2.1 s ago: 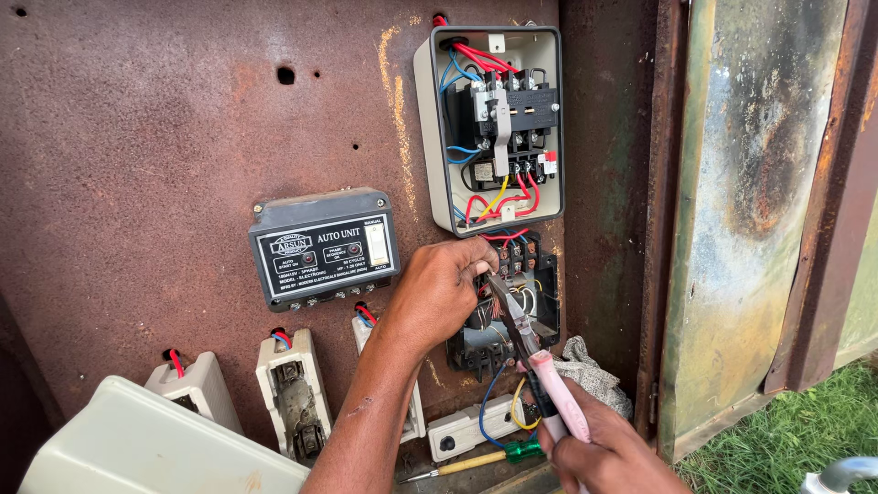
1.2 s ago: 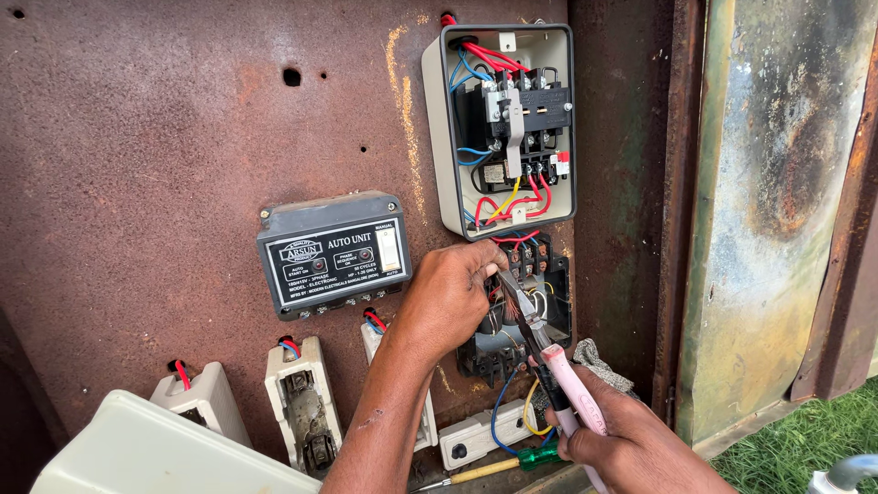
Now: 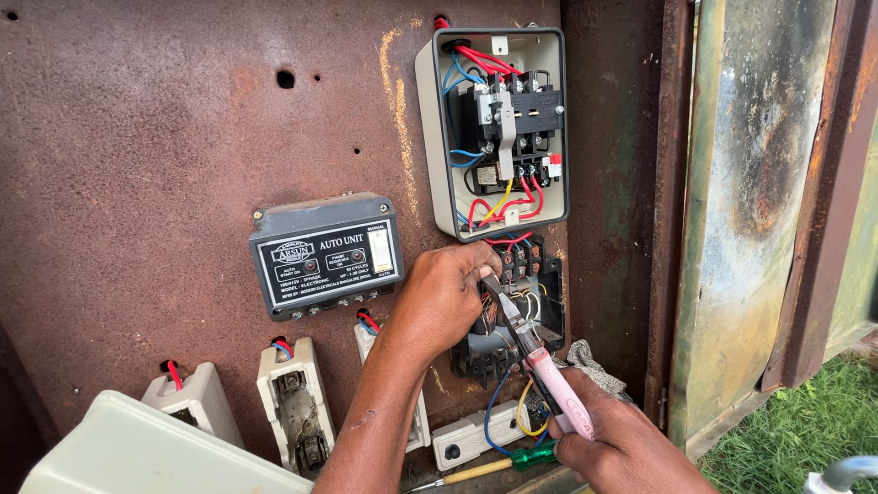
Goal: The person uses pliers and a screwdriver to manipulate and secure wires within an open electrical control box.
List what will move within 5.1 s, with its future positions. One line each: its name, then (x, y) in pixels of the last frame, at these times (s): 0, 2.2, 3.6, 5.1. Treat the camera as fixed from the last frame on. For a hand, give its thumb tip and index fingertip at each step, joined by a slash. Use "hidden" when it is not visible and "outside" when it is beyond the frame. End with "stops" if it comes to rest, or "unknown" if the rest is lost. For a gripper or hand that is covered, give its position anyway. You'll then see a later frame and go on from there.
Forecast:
pink-handled pliers: (539, 365) (560, 423) (549, 397) (530, 370)
right hand: (565, 448)/(550, 382) (572, 488)/(546, 445) (607, 486)/(511, 428) (581, 470)/(509, 410)

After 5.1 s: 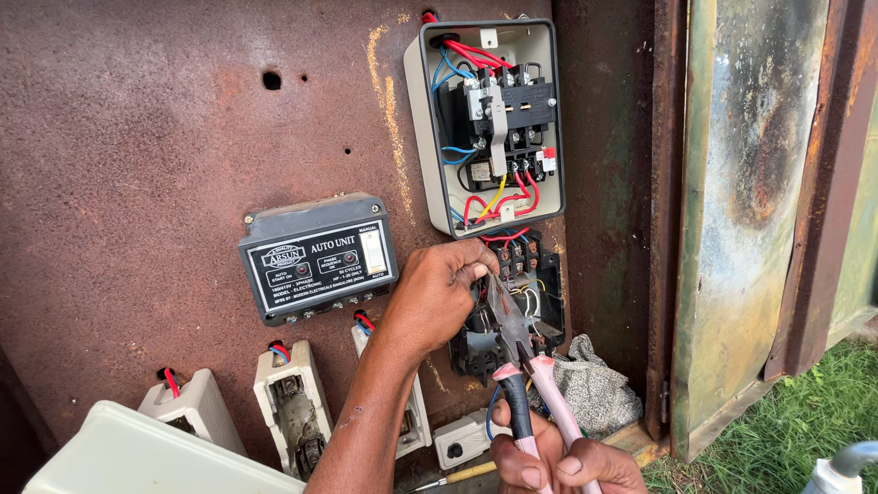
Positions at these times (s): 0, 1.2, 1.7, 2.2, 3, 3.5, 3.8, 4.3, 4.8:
pink-handled pliers: (525, 372) (542, 362) (562, 461) (528, 393) (524, 372) (557, 405) (525, 368) (565, 439) (536, 367)
yellow wire with stripped copper end: (488, 276) (490, 279) (499, 293) (494, 287) (493, 284) (495, 291) (491, 282) (498, 291) (493, 283)
left hand: (481, 269)/(493, 265) (468, 284)/(488, 268) (473, 277)/(495, 267) (476, 272)/(491, 268) (480, 274)/(490, 269) (479, 273)/(489, 269) (479, 272)/(490, 267) (482, 271)/(491, 269) (474, 276)/(493, 265)
right hand: (578, 473)/(505, 412) (568, 434)/(570, 359) (567, 482)/(528, 455) outside/(484, 438) (572, 473)/(501, 402) (609, 492)/(537, 443) (580, 473)/(495, 389) (570, 490)/(547, 436) (608, 471)/(513, 390)

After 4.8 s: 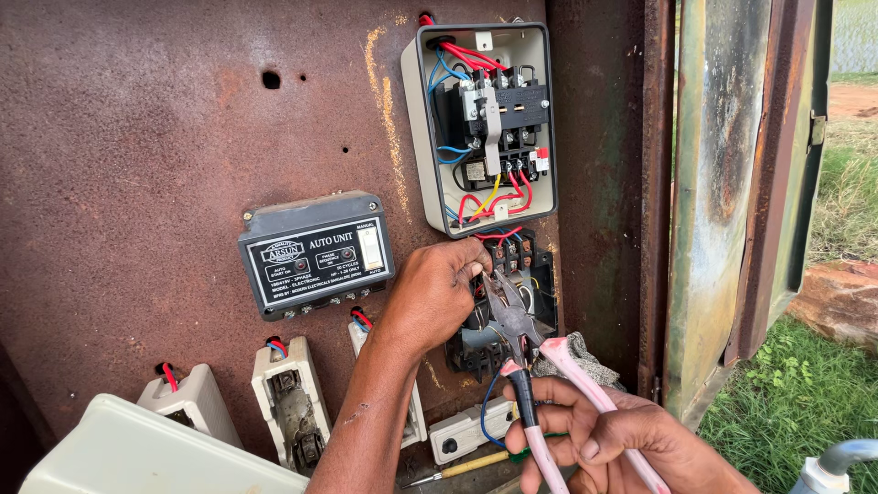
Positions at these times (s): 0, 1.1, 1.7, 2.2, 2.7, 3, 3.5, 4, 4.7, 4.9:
pink-handled pliers: (532, 360) (550, 401) (510, 365) (525, 365) (564, 405) (522, 356) (533, 350) (604, 418) (534, 443) (520, 433)
left hand: (469, 272)/(487, 261) (476, 270)/(485, 267) (472, 266)/(483, 264) (470, 270)/(488, 258) (477, 270)/(487, 263) (473, 270)/(486, 263) (477, 270)/(487, 264) (488, 275)/(498, 268) (464, 279)/(489, 262) (468, 265)/(490, 246)
right hand: (605, 457)/(509, 383) (603, 480)/(522, 443) (555, 466)/(510, 376) (535, 442)/(532, 376) (604, 431)/(554, 427) (607, 451)/(509, 382) (611, 443)/(512, 389) outside/(603, 439) (579, 465)/(540, 405) (563, 477)/(526, 403)

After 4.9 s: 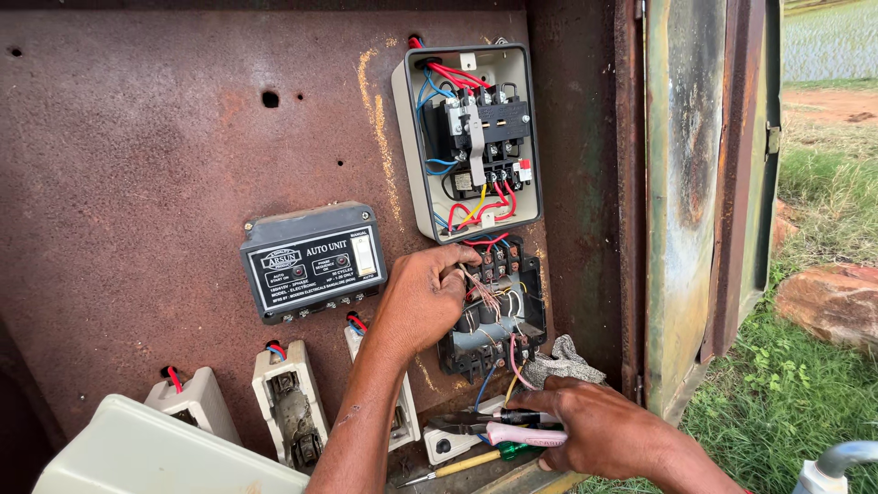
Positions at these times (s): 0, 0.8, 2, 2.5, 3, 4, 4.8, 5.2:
pink-handled pliers: (499, 427) (552, 433) stops
green and yellow screwdriver: (492, 456) (492, 456) (451, 473) (464, 480) (487, 491) (589, 363) (577, 354) (578, 352)
yellow wire with stripped copper end: (476, 283) hidden (449, 274) (462, 281) stops
left hand: (455, 272)/(475, 255) (451, 277)/(460, 267) (466, 271)/(468, 262) (430, 467)/(428, 418) outside/(431, 463) (542, 349)/(544, 302) (534, 345)/(533, 302) (533, 341)/(530, 300)
right hand: (548, 474)/(513, 404) (463, 338)/(468, 294) (468, 458)/(472, 459) (457, 486)/(461, 455) outside/(479, 476) (630, 400)/(650, 374) (612, 395)/(633, 365) (608, 397)/(624, 362)

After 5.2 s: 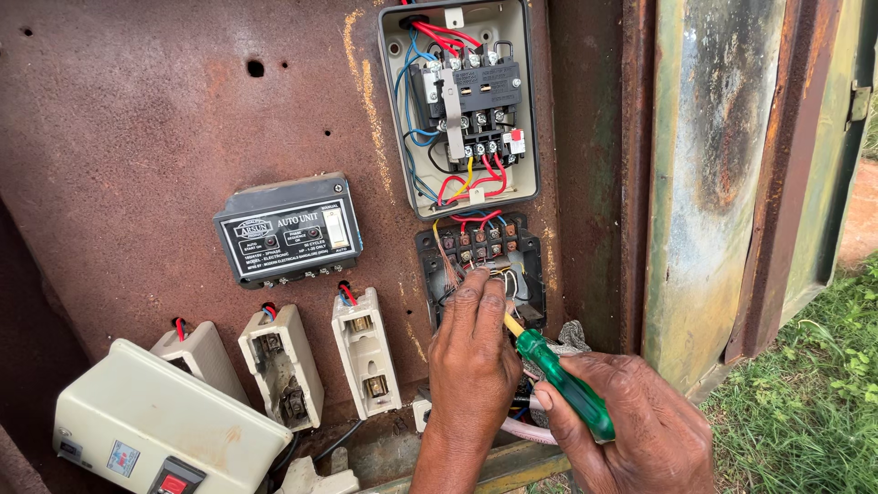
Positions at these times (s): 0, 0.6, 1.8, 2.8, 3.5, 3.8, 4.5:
green and yellow screwdriver: (527, 340) (516, 365) (479, 314) (505, 328) stops
left hand: (499, 323)/(496, 281) (521, 299)/(501, 286) (477, 319)/(470, 274) (460, 318)/(443, 293) (464, 287)/(450, 273) (463, 282)/(456, 277) (466, 280)/(459, 285)
right hand: (545, 391)/(569, 357) (480, 351)/(477, 368) (522, 367)/(514, 379) (525, 398)/(523, 351) (527, 370)/(541, 337) (511, 372)/(536, 343) (520, 384)/(524, 357)

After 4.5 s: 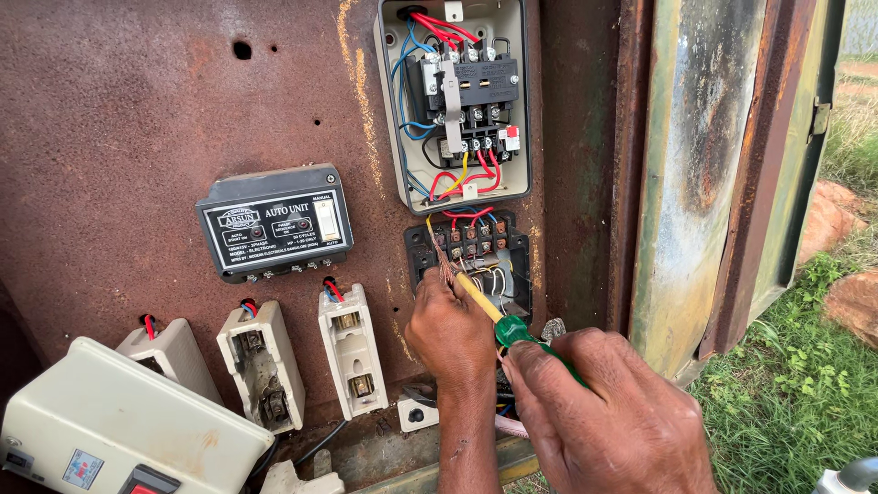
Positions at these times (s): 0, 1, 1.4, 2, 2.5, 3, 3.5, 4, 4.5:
green and yellow screwdriver: (505, 325) (507, 315) (507, 315) (507, 313) (507, 302) (510, 300) (503, 294) (500, 276) (503, 282)
right hand: (522, 380)/(527, 352) (525, 369)/(544, 327) (525, 364)/(545, 334) (528, 368)/(530, 333) (532, 345)/(540, 317) (540, 349)/(547, 319) (532, 338)/(538, 312) (530, 317)/(542, 287) (534, 320)/(548, 293)

